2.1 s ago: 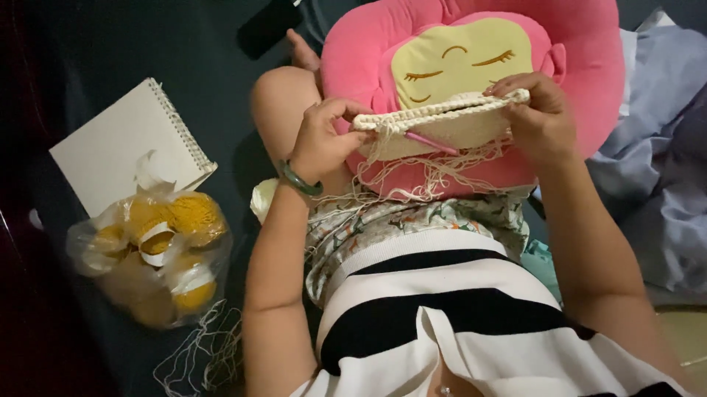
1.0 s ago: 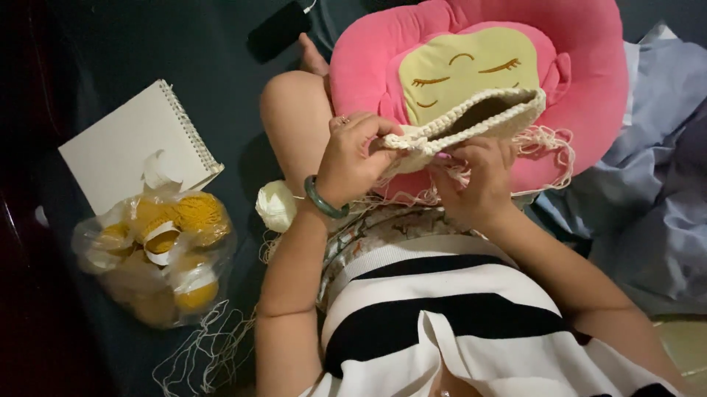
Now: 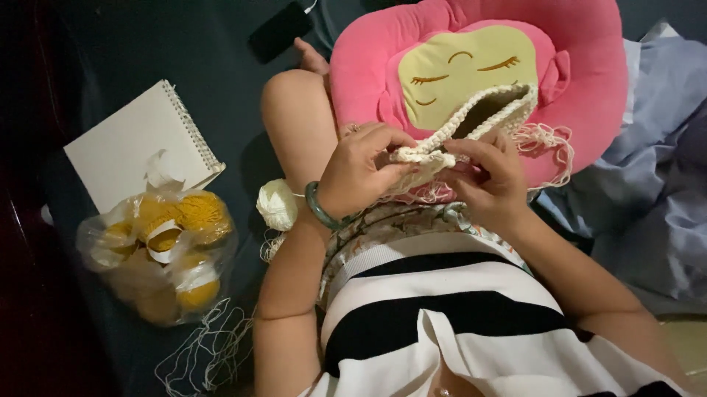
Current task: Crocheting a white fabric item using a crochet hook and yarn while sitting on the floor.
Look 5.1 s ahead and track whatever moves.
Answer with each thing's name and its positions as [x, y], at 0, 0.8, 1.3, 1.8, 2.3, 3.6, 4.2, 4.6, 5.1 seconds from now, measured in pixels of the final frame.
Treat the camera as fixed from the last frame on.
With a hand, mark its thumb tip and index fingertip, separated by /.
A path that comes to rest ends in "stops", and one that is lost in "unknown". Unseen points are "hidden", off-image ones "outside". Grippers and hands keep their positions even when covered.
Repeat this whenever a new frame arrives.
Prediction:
cream crocheted pouch: [466, 128] [469, 133] [462, 136] [443, 153] stops
pink crochet hook: [457, 163] [459, 170] [443, 178] [416, 197] [417, 199] [412, 203] stops
left hand: [415, 170]/[415, 149] [411, 173]/[416, 153] [398, 180]/[401, 162] [373, 187]/[376, 177] [378, 191]/[377, 179] [379, 193]/[378, 186] stops
right hand: [439, 170]/[449, 139] [439, 170]/[448, 147] [426, 181]/[433, 154] [405, 204]/[402, 178] [409, 202]/[404, 180] [405, 206]/[401, 184] stops

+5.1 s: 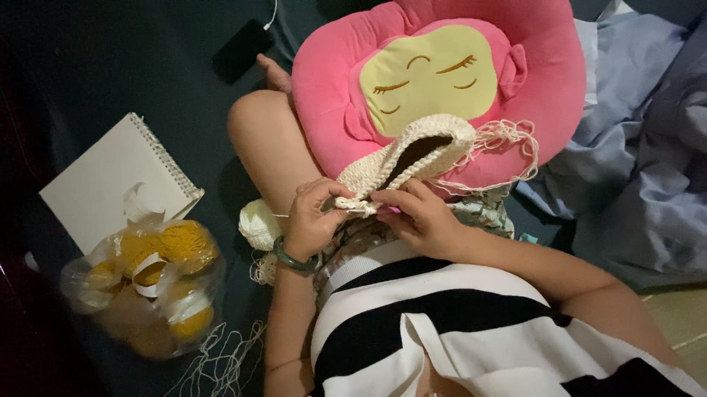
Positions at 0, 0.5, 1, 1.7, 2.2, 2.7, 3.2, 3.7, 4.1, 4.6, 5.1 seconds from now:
cream crocheted pouch: [407, 159] [406, 160] [405, 161] [405, 162] [412, 150] [420, 137] stops
pink crochet hook: [387, 210] [386, 211] [384, 212] [383, 214] [391, 196] [418, 171] [417, 174] stops
left hand: [357, 206]/[352, 200] [356, 211]/[353, 201] [355, 211]/[353, 201] [358, 216]/[353, 204] [364, 201]/[355, 186] [383, 191]/[382, 165] [381, 189]/[383, 175] [380, 191]/[383, 174] [378, 191]/[382, 173] [378, 191]/[383, 172] [383, 193]/[375, 156]
right hand: [383, 214]/[370, 195] [382, 216]/[371, 197] [380, 217]/[371, 198] [382, 218]/[370, 198] [391, 197]/[382, 174] [416, 179]/[415, 147] [414, 181]/[412, 151] stops

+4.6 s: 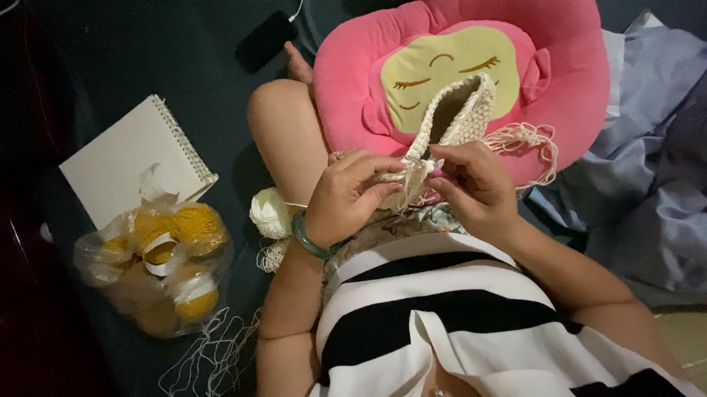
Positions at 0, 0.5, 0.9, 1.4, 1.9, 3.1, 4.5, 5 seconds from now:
cream crocheted pouch: [445, 128] [447, 130] [445, 130] [435, 126] [415, 139] [408, 156] [415, 185] [430, 153]
pink crochet hook: [435, 171] [435, 173] [435, 174] [428, 179] [407, 180] [387, 189] [420, 182] [420, 176]
loose white yarn strands: [523, 144] [523, 144] [523, 144] [519, 143] [514, 147] [500, 148] [507, 145] [512, 144]
left hand: [398, 183]/[404, 164] [403, 185]/[398, 147] [392, 185]/[403, 163] [431, 193]/[405, 174] [376, 185]/[379, 193] [380, 215]/[380, 165] [401, 196]/[394, 153] [405, 178]/[396, 143]
right hand: [431, 175]/[430, 146] [432, 178]/[432, 146] [431, 181]/[431, 150] [426, 181]/[419, 157] [422, 185]/[406, 170] [412, 192]/[389, 181] [426, 190]/[407, 171] [430, 181]/[422, 155]

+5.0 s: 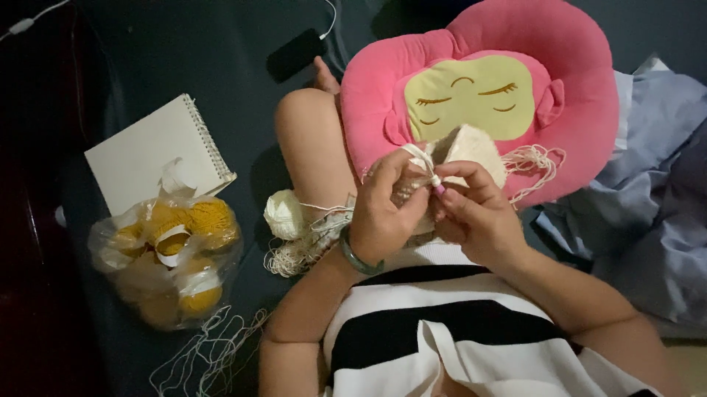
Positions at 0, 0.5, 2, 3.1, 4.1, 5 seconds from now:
cream crocheted pouch: [451, 168] [420, 191] [436, 217] [411, 126] [470, 145] [436, 180]
pink crochet hook: [439, 189] [446, 188] [459, 199] [447, 167] [460, 176] [469, 191]
left hand: [424, 189]/[421, 155] [426, 204]/[422, 153] [431, 220]/[450, 185] [441, 160]/[435, 139] [442, 182]/[455, 162] [436, 218]/[435, 201]
right hand: [448, 195]/[442, 169] [455, 193]/[448, 185] [480, 211]/[451, 192] [454, 170]/[450, 154] [475, 194]/[461, 172] [494, 200]/[475, 190]

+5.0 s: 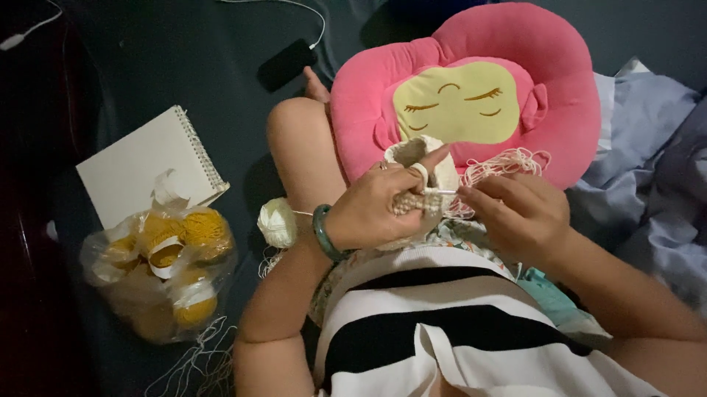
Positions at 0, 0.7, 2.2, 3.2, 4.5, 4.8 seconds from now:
cream crocheted pouch: [422, 182] [429, 182] [429, 137] [428, 152] [441, 165] [442, 167]
pink crochet hook: [455, 192] [483, 213] [431, 210] [427, 212] [421, 187] [422, 186]
loose white yarn strands: [504, 167] [499, 167] [500, 166] [504, 164] [448, 199] [451, 204]
left hand: [423, 219]/[422, 203] [418, 223]/[422, 220] [400, 210]/[435, 182] [410, 210]/[406, 198] [402, 187]/[388, 188] [399, 185]/[391, 178]
right hand: [479, 200]/[461, 191] [521, 208]/[502, 210] [456, 216]/[433, 210] [428, 211]/[421, 187] [478, 169]/[477, 150] [490, 173]/[482, 153]

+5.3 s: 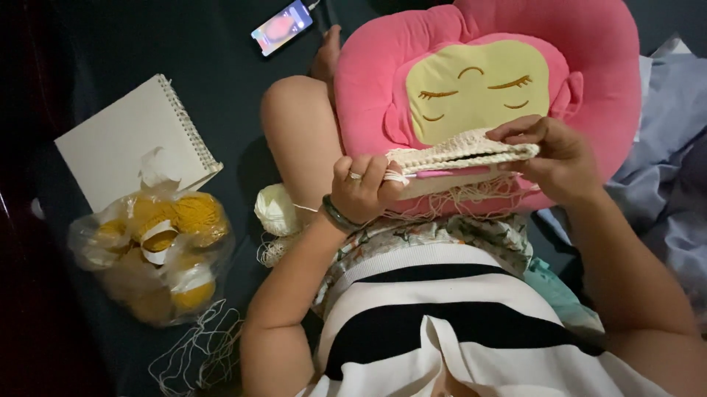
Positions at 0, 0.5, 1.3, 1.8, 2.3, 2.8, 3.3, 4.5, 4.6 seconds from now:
cream crocheted pouch: [458, 160] [453, 157] [443, 171] [451, 146] [456, 149] [477, 153] [526, 87] [501, 77] [499, 79]
pink crochet hook: [440, 173] [440, 168] [432, 173] [402, 157] [402, 161] [450, 159] [473, 116] [455, 127] [453, 130]
loose white yarn strands: [470, 201] [463, 200] [438, 206] [424, 206] [411, 208] [370, 200] [397, 183] stops
left hand: [394, 161]/[393, 175] [392, 154]/[388, 174] [400, 156]/[399, 172] [391, 177]/[376, 144] [372, 174]/[369, 150] [320, 180]/[325, 181] [268, 142]/[267, 128] [291, 33]/[269, 15] [272, 16]/[266, 20]
right hand: [514, 166]/[517, 147] [498, 157]/[509, 138] [437, 196]/[428, 136] [396, 167]/[404, 151] [399, 169]/[405, 153] [448, 164]/[454, 153] [481, 111]/[480, 104] [465, 136]/[455, 107] [467, 131]/[456, 110]

